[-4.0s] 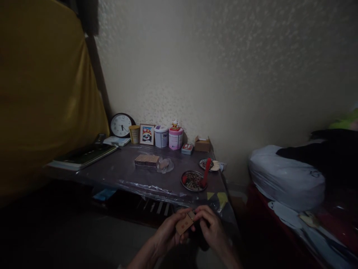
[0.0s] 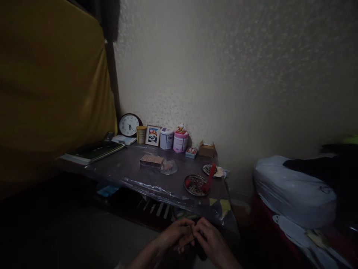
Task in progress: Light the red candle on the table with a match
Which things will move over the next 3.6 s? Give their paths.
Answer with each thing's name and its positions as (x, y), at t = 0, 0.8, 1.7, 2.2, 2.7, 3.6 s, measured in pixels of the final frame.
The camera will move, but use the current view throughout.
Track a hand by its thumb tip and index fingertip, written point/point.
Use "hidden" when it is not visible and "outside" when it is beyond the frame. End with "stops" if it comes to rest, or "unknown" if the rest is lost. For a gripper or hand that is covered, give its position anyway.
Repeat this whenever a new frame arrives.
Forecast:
small brown matchbox: (186, 238) (188, 231) (186, 223) stops
wooden matchstick: hidden (196, 227) (197, 218) hidden hidden hidden
left hand: (193, 228)/(195, 227) (191, 225)/(193, 220) (187, 217)/(190, 210) (187, 218)/(190, 209) (186, 217)/(190, 209) (191, 218)/(189, 220)
right hand: (196, 232)/(195, 239) (200, 230)/(200, 235) (195, 223)/(197, 226) (187, 231)/(185, 237) (186, 231)/(183, 230) (186, 231)/(185, 236)

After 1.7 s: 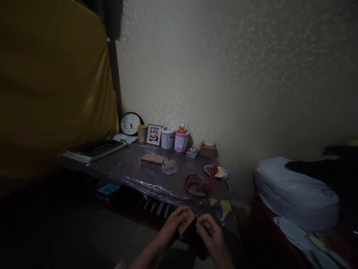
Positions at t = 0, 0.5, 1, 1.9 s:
left hand: (188, 217)/(191, 210) (188, 218)/(191, 209) (187, 217)/(191, 209) (192, 218)/(190, 220)
right hand: (196, 223)/(198, 226) (187, 231)/(186, 236) (187, 230)/(184, 230) (187, 231)/(186, 236)

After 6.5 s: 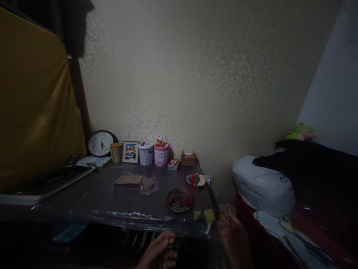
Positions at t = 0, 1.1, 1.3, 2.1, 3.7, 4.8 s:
small brown matchbox: (171, 241) (172, 242) (172, 242) (176, 242) (175, 218) (176, 215)
wooden matchstick: (229, 214) (221, 214) (221, 214) (215, 214) (219, 198) (182, 211)
left hand: (169, 239)/(174, 237) (171, 239)/(176, 238) (171, 240)/(176, 238) (173, 249)/(178, 238) (171, 218)/(175, 213) (172, 221)/(174, 213)
right hand: (227, 212)/(226, 208) (221, 211)/(219, 208) (220, 211)/(218, 209) (214, 212)/(212, 209) (217, 196)/(211, 196) (186, 219)/(182, 215)

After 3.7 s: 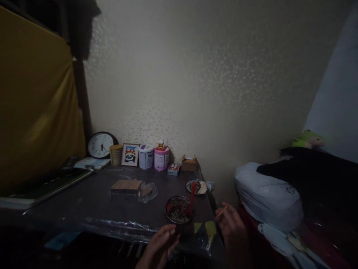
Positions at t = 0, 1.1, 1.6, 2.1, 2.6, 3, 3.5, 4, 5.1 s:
wooden matchstick: (222, 211) (181, 225) (181, 225) (180, 225) (180, 224) (180, 226) (181, 227) (188, 227) (180, 228)
right hand: (220, 209)/(213, 208) (186, 235)/(181, 230) (187, 234)/(182, 230) (186, 235)/(181, 230) (187, 235)/(180, 230) (187, 235)/(180, 230) (186, 233)/(182, 231) (192, 236)/(188, 231) (186, 233)/(182, 231)

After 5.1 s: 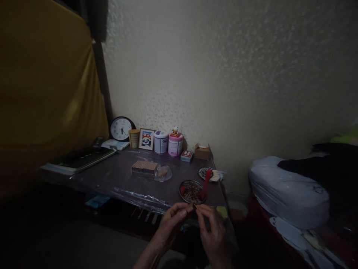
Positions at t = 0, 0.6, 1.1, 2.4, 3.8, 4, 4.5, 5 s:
small brown matchbox: (190, 208) (189, 207) (184, 206) (186, 207) (185, 204) (185, 204) (185, 205) (187, 207)
wooden matchstick: (195, 208) (194, 205) (215, 199) (215, 198) (215, 170) (216, 170) (216, 170) (231, 184)
left hand: (185, 212)/(187, 207) (184, 208)/(187, 207) (181, 205)/(183, 204) (182, 206)/(184, 205) (182, 203)/(184, 204) (182, 203)/(184, 204) (182, 204)/(184, 204) (183, 207)/(185, 206)
right hand: (200, 213)/(197, 211) (202, 213)/(197, 211) (221, 201)/(218, 201) (222, 200)/(220, 201) (221, 173)/(220, 173) (221, 172)/(220, 173) (223, 171)/(222, 172) (234, 185)/(236, 187)

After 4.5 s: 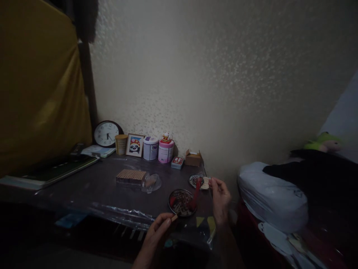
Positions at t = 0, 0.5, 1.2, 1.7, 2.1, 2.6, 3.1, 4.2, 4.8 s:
small brown matchbox: (174, 219) (176, 221) (185, 231) (185, 230) (182, 231) (181, 238) (181, 238) (184, 248) (181, 251)
wooden matchstick: (206, 178) (221, 192) (210, 185) (210, 182) hidden hidden hidden hidden hidden
left hand: (170, 219)/(173, 217) (172, 221)/(174, 220) (180, 231)/(181, 231) (180, 230)/(182, 232) (181, 234)/(180, 228) (184, 245)/(181, 229) (176, 233)/(181, 230) (179, 238)/(187, 230) (179, 240)/(188, 236)
right hand: (213, 180)/(212, 180) (224, 193)/(226, 194) (211, 185)/(211, 187) (210, 183)/(210, 185) (204, 215)/(201, 219) (185, 248)/(184, 236) (183, 249)/(182, 233) (191, 238)/(188, 238) (191, 241)/(189, 242)

